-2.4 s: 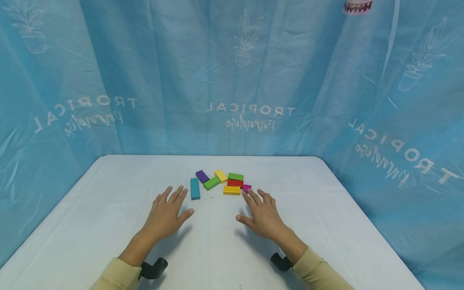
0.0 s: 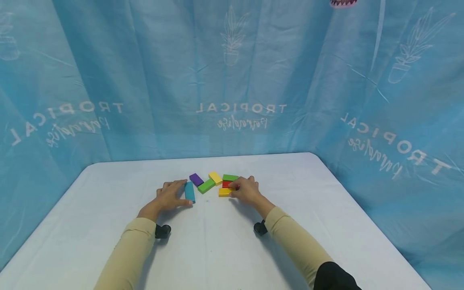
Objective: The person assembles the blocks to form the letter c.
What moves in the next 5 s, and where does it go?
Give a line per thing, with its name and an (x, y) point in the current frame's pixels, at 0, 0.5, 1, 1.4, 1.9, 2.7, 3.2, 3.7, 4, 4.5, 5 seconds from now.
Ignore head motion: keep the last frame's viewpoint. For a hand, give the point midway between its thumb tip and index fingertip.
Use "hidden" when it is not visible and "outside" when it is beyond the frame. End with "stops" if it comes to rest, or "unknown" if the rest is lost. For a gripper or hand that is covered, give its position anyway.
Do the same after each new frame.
teal block: (190, 192) (190, 192) (190, 193) (190, 193) (190, 193) (189, 194) (191, 198) (192, 205) (194, 214) (195, 230) (196, 237)
left hand: (186, 191) (186, 191) (186, 192) (187, 191) (187, 192) (187, 192) (188, 196) (190, 203) (192, 212) (195, 228) (196, 236)

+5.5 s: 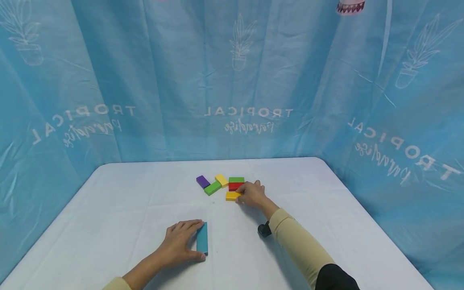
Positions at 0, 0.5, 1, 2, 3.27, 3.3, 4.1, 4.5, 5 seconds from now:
golden yellow block: (233, 196) (233, 196) (233, 195) (233, 196) (234, 209) (233, 210) (221, 251) (217, 259) (215, 262)
right hand: (232, 196) (232, 196) (232, 196) (232, 196) (232, 211) (231, 212) (219, 252) (215, 261) (212, 265)

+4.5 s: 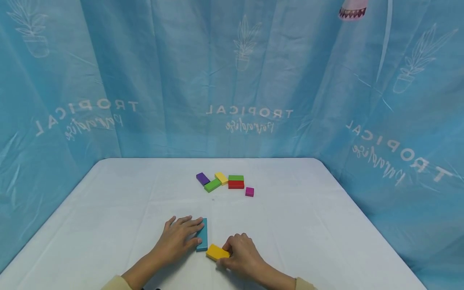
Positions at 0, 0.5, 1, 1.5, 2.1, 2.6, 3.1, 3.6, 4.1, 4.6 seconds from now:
right hand: (215, 256) (213, 260) (212, 259) (211, 262) (210, 264) (210, 262) (210, 262) (209, 255) (211, 218) (213, 188)

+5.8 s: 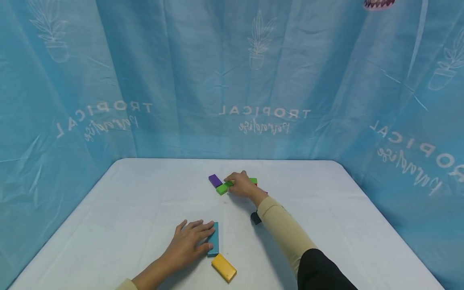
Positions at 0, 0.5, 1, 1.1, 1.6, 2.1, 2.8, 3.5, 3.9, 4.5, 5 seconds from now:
green block: (224, 188) (223, 188) (223, 189) (224, 189) (226, 189) (224, 198) (221, 211) stops
right hand: (222, 185) (222, 185) (222, 186) (222, 186) (225, 186) (223, 194) (218, 207) (215, 210) stops

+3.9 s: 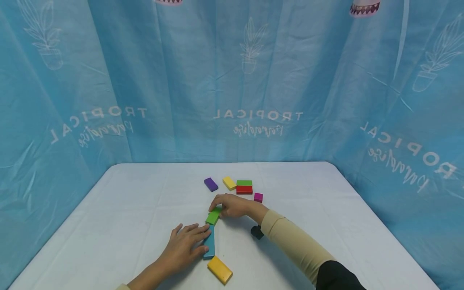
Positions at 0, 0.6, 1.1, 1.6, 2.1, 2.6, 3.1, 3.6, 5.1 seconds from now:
left hand: (206, 239) (206, 236) (207, 226) stops
right hand: (210, 213) (210, 213) (210, 213) (210, 213) (213, 198) (232, 181) (239, 187) (241, 188) (247, 187)

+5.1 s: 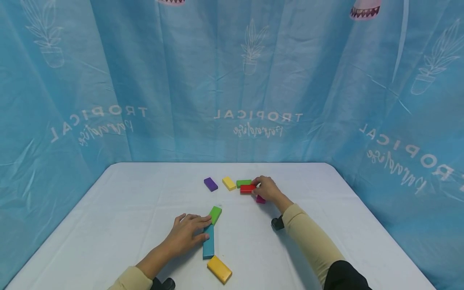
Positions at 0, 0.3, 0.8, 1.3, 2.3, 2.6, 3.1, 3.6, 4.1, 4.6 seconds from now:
red block: (247, 189) (240, 189) (230, 197) (229, 202) stops
right hand: (247, 188) (240, 188) (230, 194) (228, 200) stops

